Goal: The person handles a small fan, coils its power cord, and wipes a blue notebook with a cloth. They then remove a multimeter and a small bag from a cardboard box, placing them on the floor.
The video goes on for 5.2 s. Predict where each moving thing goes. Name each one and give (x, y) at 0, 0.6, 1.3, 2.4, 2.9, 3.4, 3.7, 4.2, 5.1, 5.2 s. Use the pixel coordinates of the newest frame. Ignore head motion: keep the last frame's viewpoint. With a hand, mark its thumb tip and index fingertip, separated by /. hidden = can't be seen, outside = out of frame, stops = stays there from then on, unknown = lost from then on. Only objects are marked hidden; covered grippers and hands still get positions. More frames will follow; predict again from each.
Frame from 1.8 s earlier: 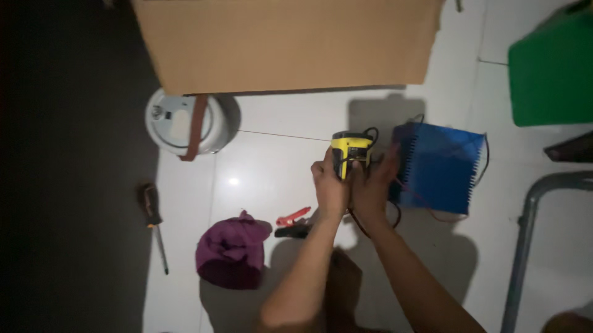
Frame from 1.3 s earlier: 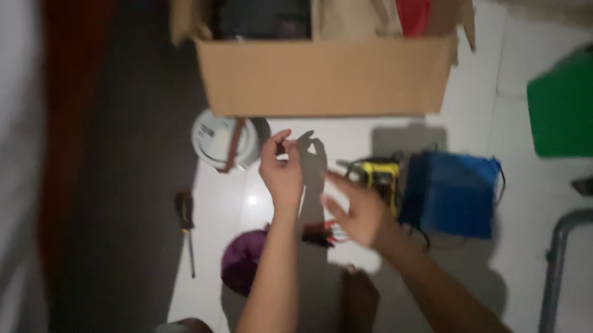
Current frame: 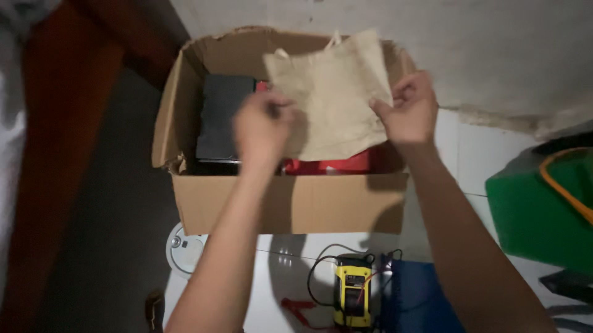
beige cloth tote bag: (329, 100) (248, 279) (242, 276) (257, 267) (260, 282) (264, 279) (267, 265) (262, 263) (256, 265) (255, 265)
round white fan with brown strap: (188, 250) (188, 250) (188, 250) (188, 250) (188, 250) (188, 250) (191, 227) (129, 302) (227, 284) (224, 282)
left hand: (293, 116)/(282, 105) (215, 238)/(216, 226) (238, 247)/(243, 236) (274, 281)/(275, 276) (269, 305)/(277, 296) (213, 253)/(204, 243) (204, 235)/(198, 230) (121, 277)/(128, 287) (232, 280)/(231, 290) (232, 279)/(231, 288)
right hand: (376, 109)/(395, 93) (285, 269)/(286, 229) (248, 303)/(265, 247) (291, 276)/(293, 249) (301, 284)/(309, 268) (316, 278)/(311, 283) (337, 256)/(325, 262) (286, 262)/(293, 245) (285, 265)/(289, 249) (284, 265)/(288, 248)

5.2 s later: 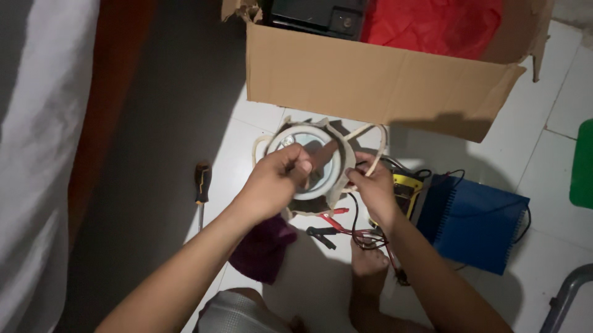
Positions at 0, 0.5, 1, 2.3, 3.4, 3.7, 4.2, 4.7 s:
beige cloth tote bag: (317, 170) (310, 165) (294, 152) (305, 150) (309, 152) (312, 140) (318, 136) (322, 157)
round white fan with brown strap: (304, 163) (293, 165) (280, 151) (294, 160) (294, 158) (298, 149) (310, 150) (305, 163)
purple cloth: (264, 251) (264, 251) (264, 251) (264, 251) (264, 251) (263, 222) (275, 139) (257, 157)
left hand: (310, 164)/(308, 173) (308, 169)/(296, 172) (303, 176)/(300, 172) (291, 201)/(288, 193) (293, 186)/(302, 167) (281, 225)/(298, 213) (311, 147)/(306, 122) (285, 156)/(283, 134)
right hand: (349, 172)/(352, 156) (344, 164)/(333, 164) (337, 157)/(348, 137) (314, 191)/(312, 179) (335, 163)/(335, 142) (328, 196)/(315, 184) (317, 186)/(316, 175) (325, 198)/(330, 188)

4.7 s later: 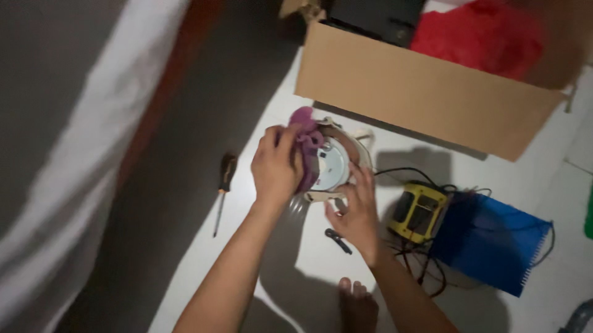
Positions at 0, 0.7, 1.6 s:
beige cloth tote bag: (334, 162) (323, 159) (325, 148)
round white fan with brown strap: (326, 164) (320, 157) (325, 148)
left hand: (300, 155)/(303, 132) (317, 151)/(319, 138) (321, 134)/(316, 125)
right hand: (330, 203)/(338, 193) (320, 192)/(338, 184) (326, 179)/(345, 188)

